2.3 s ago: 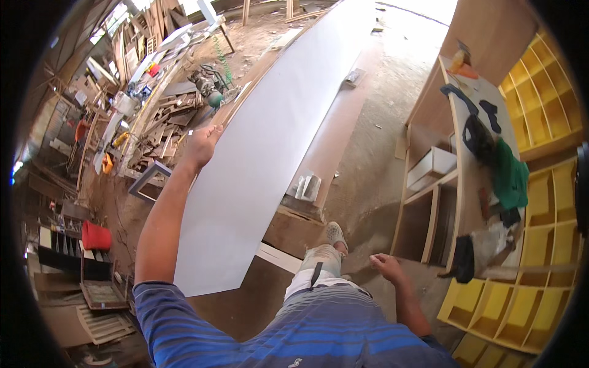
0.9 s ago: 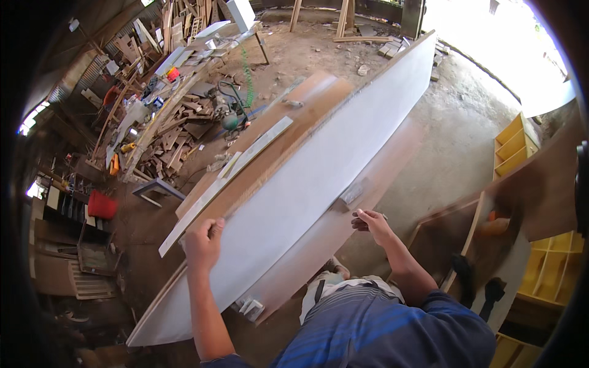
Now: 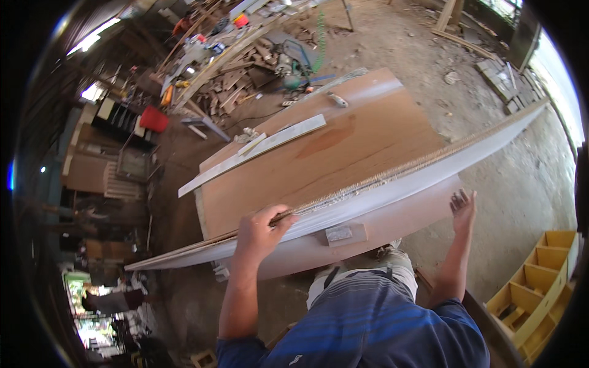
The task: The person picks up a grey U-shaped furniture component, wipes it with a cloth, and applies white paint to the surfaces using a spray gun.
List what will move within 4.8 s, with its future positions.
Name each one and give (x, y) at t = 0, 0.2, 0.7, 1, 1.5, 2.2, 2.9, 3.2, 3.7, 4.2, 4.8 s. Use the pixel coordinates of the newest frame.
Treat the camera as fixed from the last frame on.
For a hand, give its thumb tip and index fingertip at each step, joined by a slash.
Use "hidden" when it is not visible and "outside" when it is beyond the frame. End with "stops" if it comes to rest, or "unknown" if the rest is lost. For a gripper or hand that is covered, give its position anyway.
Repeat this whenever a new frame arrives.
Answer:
large white laminated panel: (341, 207) (362, 197) (387, 185) (399, 181) (392, 206) (416, 203) (435, 184) (448, 169) (458, 168) (401, 123) (291, 200)
left hand: (294, 216)/(286, 210) (332, 207)/(320, 202) (386, 191)/(368, 185) (382, 191)/(369, 183) (365, 200)/(357, 190) (385, 195)/(373, 185) (368, 192)/(360, 189) (332, 197)/(335, 188) (284, 208)/(265, 211) (162, 244)/(162, 233) (156, 250)/(160, 249)
right hand: (475, 192)/(460, 189) (491, 182)/(478, 182) (490, 171)/(478, 175) (491, 173)/(476, 178) (480, 172)/(469, 170) (474, 170)/(462, 169) (485, 174)/(460, 170) (489, 175)/(465, 167) (430, 164)/(411, 156) (350, 193)/(337, 192) (398, 170)/(378, 166)

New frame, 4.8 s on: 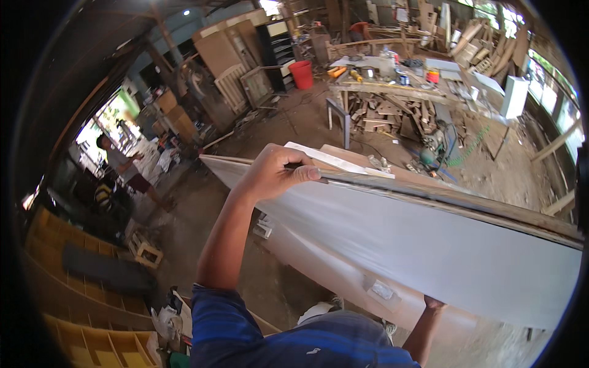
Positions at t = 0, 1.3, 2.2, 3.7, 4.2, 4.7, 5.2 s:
large white laminated panel: (405, 239) (302, 194) (191, 121) (95, 168) (77, 207) (77, 234) (81, 256)
left hand: (317, 173)/(309, 174) (236, 137)/(234, 146) (136, 142)/(142, 149) (89, 208)/(95, 210) (88, 238)/(90, 242) (95, 245)/(93, 256) (102, 239)/(103, 253)
right hand: (454, 283)/(447, 269) (390, 252)/(381, 238) (287, 151)/(276, 139) (128, 128)/(125, 130) (88, 165)/(83, 172) (61, 210)/(58, 218) (49, 255)/(48, 265)

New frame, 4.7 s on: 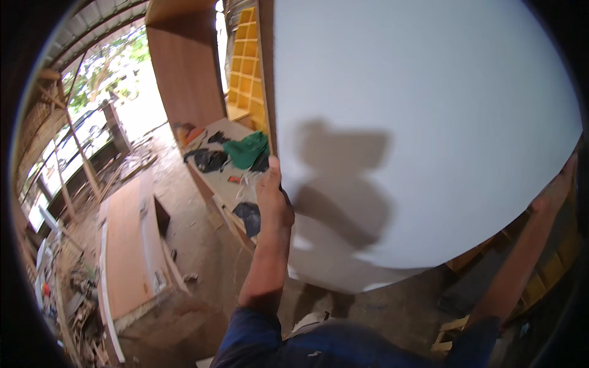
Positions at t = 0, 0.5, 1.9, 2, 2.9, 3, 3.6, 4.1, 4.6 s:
large white laminated panel: (414, 147) (350, 129) (311, 79) (308, 76) (296, 71) (292, 71) (284, 76) (294, 103) (304, 117)
left hand: (270, 159)/(289, 152) (243, 177)/(256, 168) (276, 203)/(278, 197) (276, 204)/(278, 197) (266, 212)/(269, 206) (266, 211)/(270, 204) (266, 209)/(268, 202) (265, 214)/(276, 216) (272, 252)/(271, 249)
right hand: (569, 153)/(556, 135) (480, 76)/(467, 72) (379, 80)/(360, 81) (377, 82)/(358, 83) (371, 89)/(352, 84) (363, 86)/(344, 87) (353, 85)/(333, 87) (354, 87)/(336, 90) (364, 139)/(352, 145)

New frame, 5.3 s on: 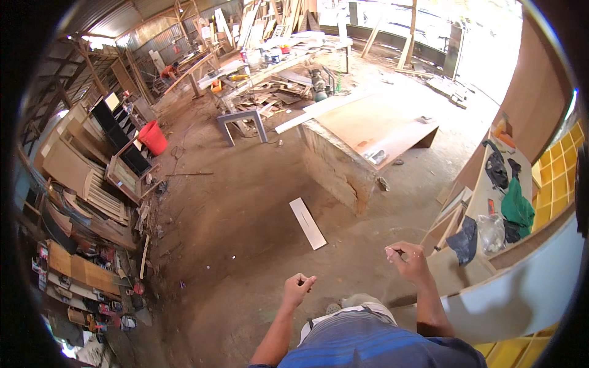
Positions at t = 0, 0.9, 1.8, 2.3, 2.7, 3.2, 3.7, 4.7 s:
grey U-shaped furniture frame: (239, 116) (239, 116) (239, 116) (239, 116) (239, 116) (239, 116) (246, 124) (271, 68)
left hand: (314, 278)/(309, 284) (251, 213)/(252, 220) (214, 147)/(215, 150) (225, 131)/(224, 135) (233, 124)/(232, 126) (238, 126)/(237, 125) (240, 128)/(243, 124) (257, 78)/(257, 75)
right hand: (390, 252)/(390, 250) (279, 162)/(280, 163) (264, 156)/(267, 159) (266, 141)/(268, 143) (272, 149)/(274, 153) (264, 141)/(264, 144) (234, 156)/(233, 161) (260, 69)/(267, 62)

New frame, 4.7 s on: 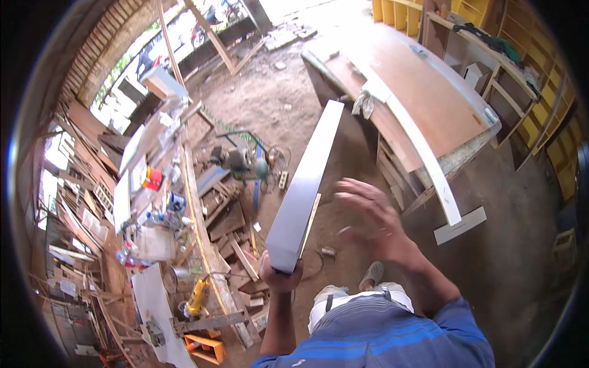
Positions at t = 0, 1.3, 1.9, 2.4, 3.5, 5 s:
grey U-shaped furniture frame: (299, 202) (221, 175) (234, 184) (270, 165) (343, 97) (314, 59)
left hand: (301, 258)/(283, 256) (234, 217)/(233, 207) (204, 184)/(212, 168) (224, 158)/(239, 144) (318, 97)/(321, 98) (303, 53)/(302, 56)
right hand: (345, 229)/(344, 193) (353, 58)/(360, 51) (294, 203)/(297, 196) (298, 169)/(318, 175) (367, 108)/(380, 123) (330, 66)/(333, 76)

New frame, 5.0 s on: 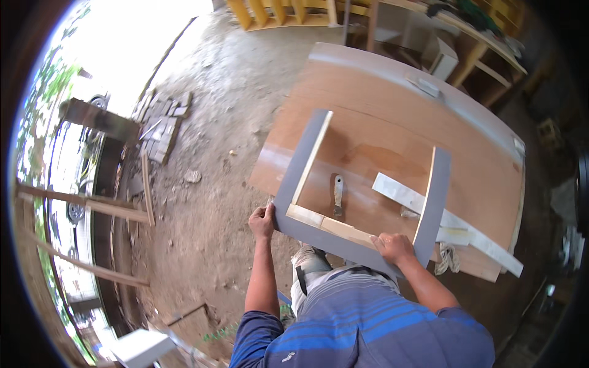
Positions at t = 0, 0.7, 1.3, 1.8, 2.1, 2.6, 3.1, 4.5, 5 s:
grey U-shaped furniture frame: (336, 239) (276, 212) (317, 206) (328, 207) (327, 208) (336, 206) (342, 205) hidden hidden
white-handled putty knife: (338, 195) (338, 195) (338, 195) (331, 185) (360, 146) (380, 117) (380, 117) hidden hidden
left hand: (270, 204)/(270, 208) (222, 172)/(220, 176) (259, 177)/(254, 170) (312, 214)/(316, 185) (309, 217)/(321, 186) (311, 214)/(322, 185) (318, 216)/(333, 181) (264, 339)/(269, 337) (209, 357)/(212, 358)
right hand: (374, 237)/(383, 245) (299, 206)/(310, 215) (340, 199)/(351, 207) (327, 183)/(336, 183) (359, 139)/(362, 151) (389, 181)/(387, 186) (342, 279)/(340, 278) (195, 355)/(194, 353) (201, 362)/(200, 359)

